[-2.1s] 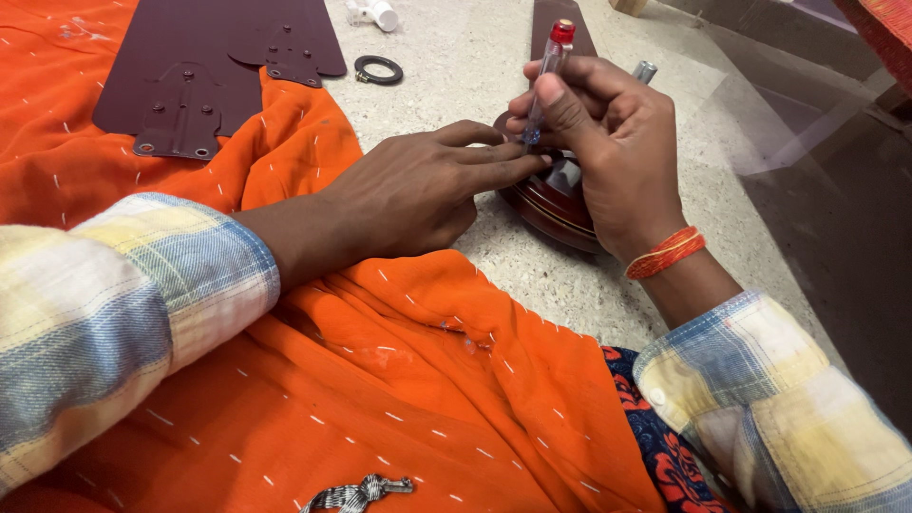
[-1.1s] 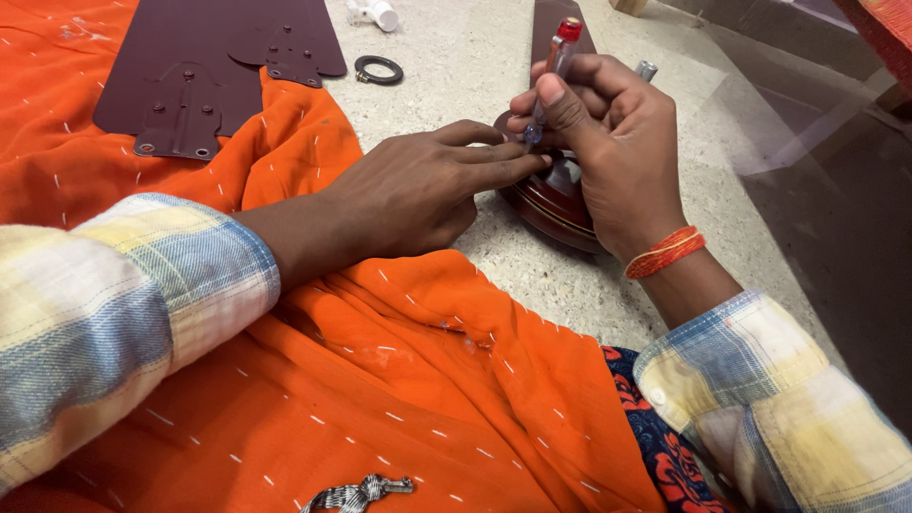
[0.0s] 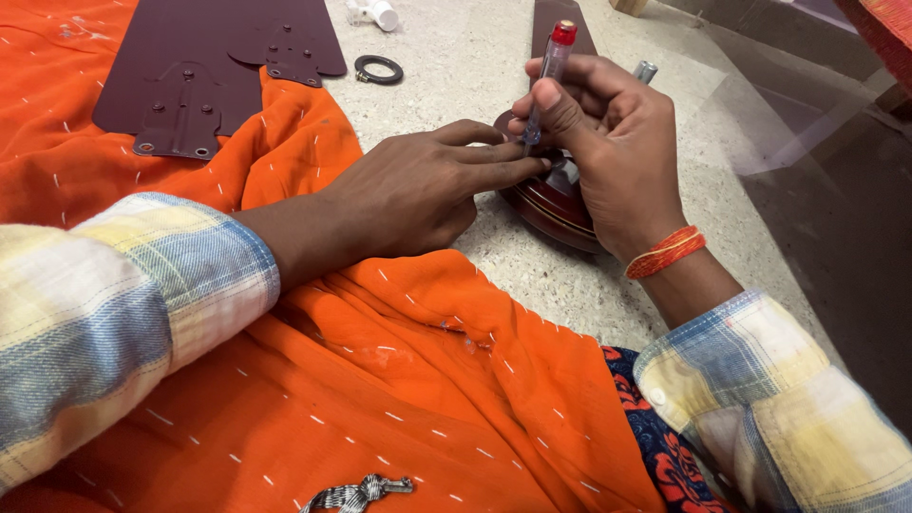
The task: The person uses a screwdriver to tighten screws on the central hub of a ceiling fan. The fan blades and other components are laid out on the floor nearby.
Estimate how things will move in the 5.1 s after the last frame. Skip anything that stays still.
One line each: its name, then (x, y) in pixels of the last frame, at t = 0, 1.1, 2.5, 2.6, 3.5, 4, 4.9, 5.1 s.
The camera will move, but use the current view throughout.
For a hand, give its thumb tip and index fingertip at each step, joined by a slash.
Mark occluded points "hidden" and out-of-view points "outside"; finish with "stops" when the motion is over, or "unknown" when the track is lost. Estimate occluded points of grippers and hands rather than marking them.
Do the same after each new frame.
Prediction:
right hand: (542, 92)/(532, 77) (549, 85)/(528, 81) (546, 87)/(527, 91) (539, 90)/(532, 97) (535, 98)/(542, 96) (543, 88)/(533, 95) (548, 87)/(530, 73) (543, 90)/(529, 88)

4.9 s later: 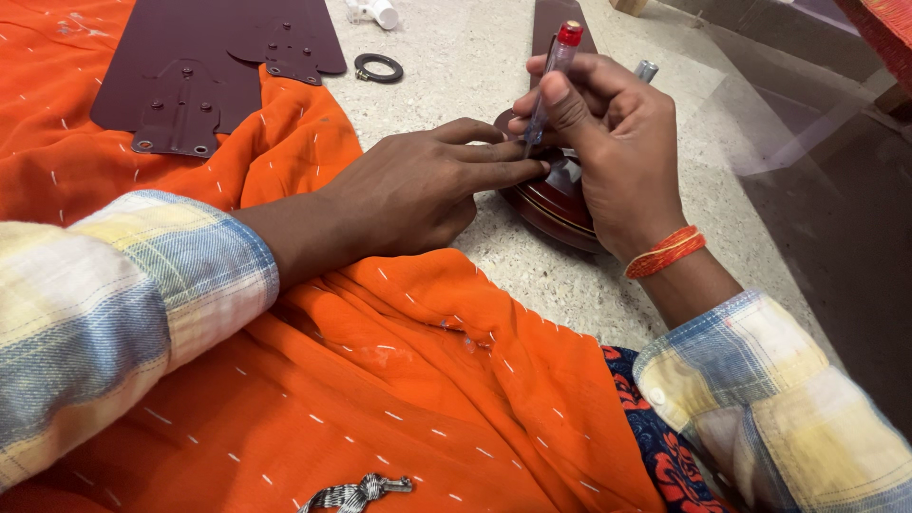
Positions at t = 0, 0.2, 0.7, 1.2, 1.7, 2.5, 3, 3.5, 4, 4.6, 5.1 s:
right hand: (551, 85)/(532, 72) (545, 88)/(531, 87) (541, 88)/(534, 95) (543, 89)/(530, 93) (548, 87)/(528, 76) (544, 87)/(534, 87) (563, 76)/(531, 77) (548, 88)/(532, 88) (542, 89)/(528, 92) (552, 83)/(525, 73) (537, 93)/(534, 85)

